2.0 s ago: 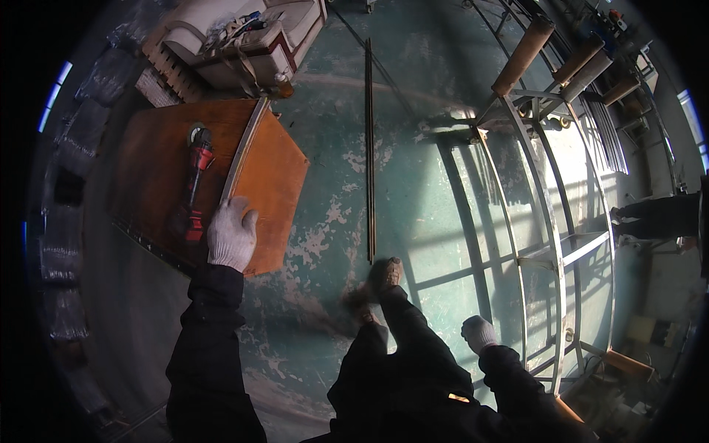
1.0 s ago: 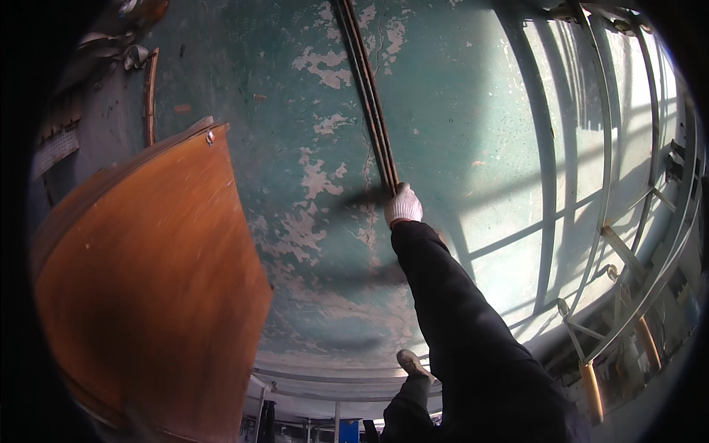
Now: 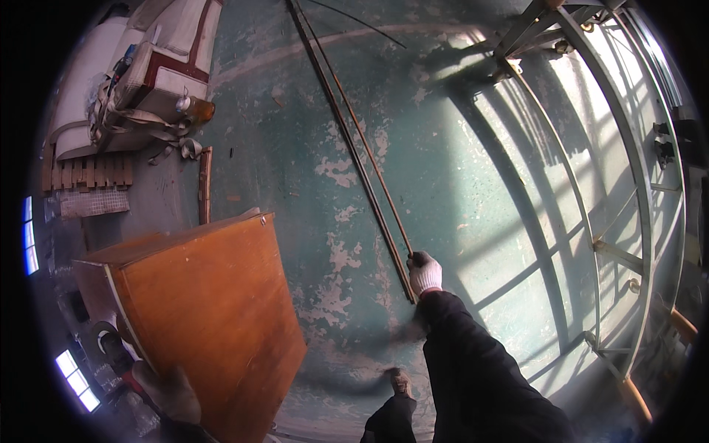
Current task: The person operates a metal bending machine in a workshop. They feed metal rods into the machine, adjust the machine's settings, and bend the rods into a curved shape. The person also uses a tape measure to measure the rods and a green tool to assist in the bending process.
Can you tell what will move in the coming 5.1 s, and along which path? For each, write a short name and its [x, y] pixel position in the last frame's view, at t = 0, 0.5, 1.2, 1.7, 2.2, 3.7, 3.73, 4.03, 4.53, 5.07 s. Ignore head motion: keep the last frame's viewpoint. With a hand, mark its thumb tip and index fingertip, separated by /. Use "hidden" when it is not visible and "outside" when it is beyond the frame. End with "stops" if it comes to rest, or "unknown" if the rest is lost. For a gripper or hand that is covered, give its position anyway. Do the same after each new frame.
long rusty metal rod: [352, 114] hidden hidden hidden hidden [651, 401] hidden hidden hidden hidden
left hand: [169, 366]/[146, 359] [207, 341]/[187, 336] unknown
right hand: [410, 261]/[412, 257] outside outside unknown

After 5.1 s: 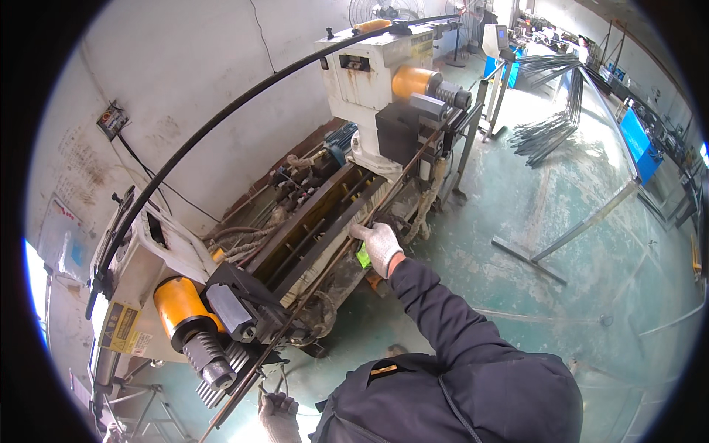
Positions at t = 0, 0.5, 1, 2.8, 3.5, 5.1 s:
green tape measure: [363, 257] [369, 256] [371, 252] [368, 242] [361, 250] [446, 291]
left hand: [261, 397]/[272, 396] [279, 394]/[289, 392] [285, 392]/[294, 391] [309, 402]/[313, 399] [302, 399]/[309, 399] [349, 403]/[351, 403]
right hand: [353, 226]/[354, 235] [357, 225]/[359, 234] [360, 222]/[359, 230] [360, 208]/[362, 215] [356, 215]/[354, 223] [444, 284]/[437, 276]

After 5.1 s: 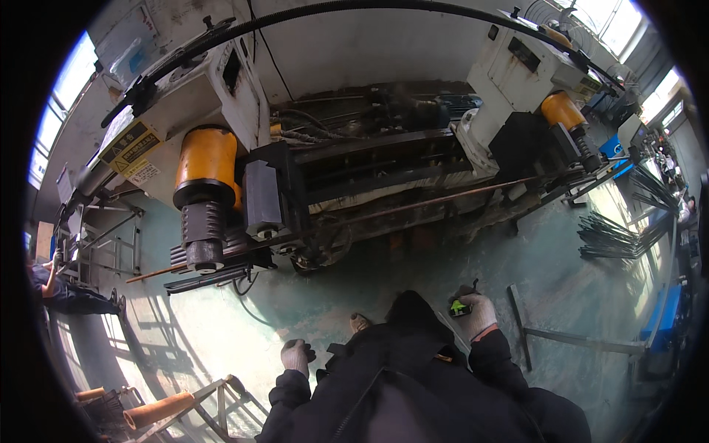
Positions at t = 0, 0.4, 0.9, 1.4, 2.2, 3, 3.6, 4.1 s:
long rusty metal rod: [399, 208] [399, 208] [399, 208] [399, 208] [425, 184] [429, 184] [419, 184] [417, 183]
green tape measure: [459, 308] [457, 291] [443, 315] [453, 284] [454, 207] [463, 208] [458, 210] [456, 208]
left hand: [301, 339]/[303, 339] [303, 334]/[303, 333] [302, 336]/[302, 335] [310, 334]/[312, 338] [303, 333]/[296, 336] [231, 320]/[234, 317] [44, 164]/[48, 162] [55, 143]/[61, 148]
right hand: [462, 301]/[461, 290] [458, 283]/[457, 273] [444, 312]/[441, 299] [454, 276]/[456, 260] [464, 174]/[454, 176] [474, 173]/[468, 174] [468, 175]/[459, 180] [466, 173]/[457, 179]

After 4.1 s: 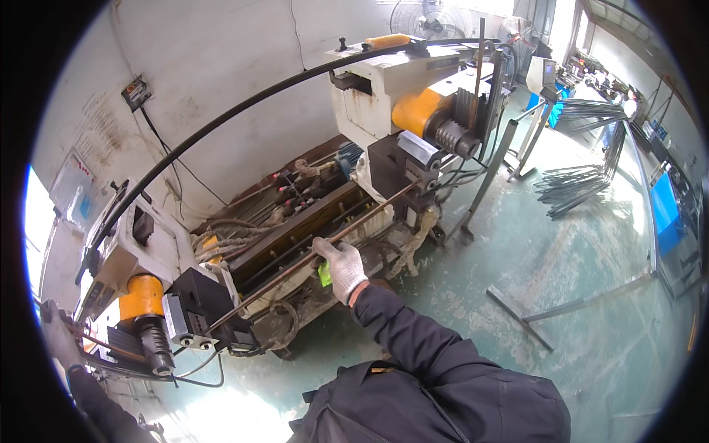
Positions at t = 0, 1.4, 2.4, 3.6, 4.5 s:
long rusty metal rod: [318, 253] [317, 269] [297, 360] hidden hidden
green tape measure: [325, 272] [327, 284] [375, 303] hidden hidden
right hand: [318, 239]/[316, 246] [319, 248]/[319, 257] [365, 273]/[364, 276] unknown

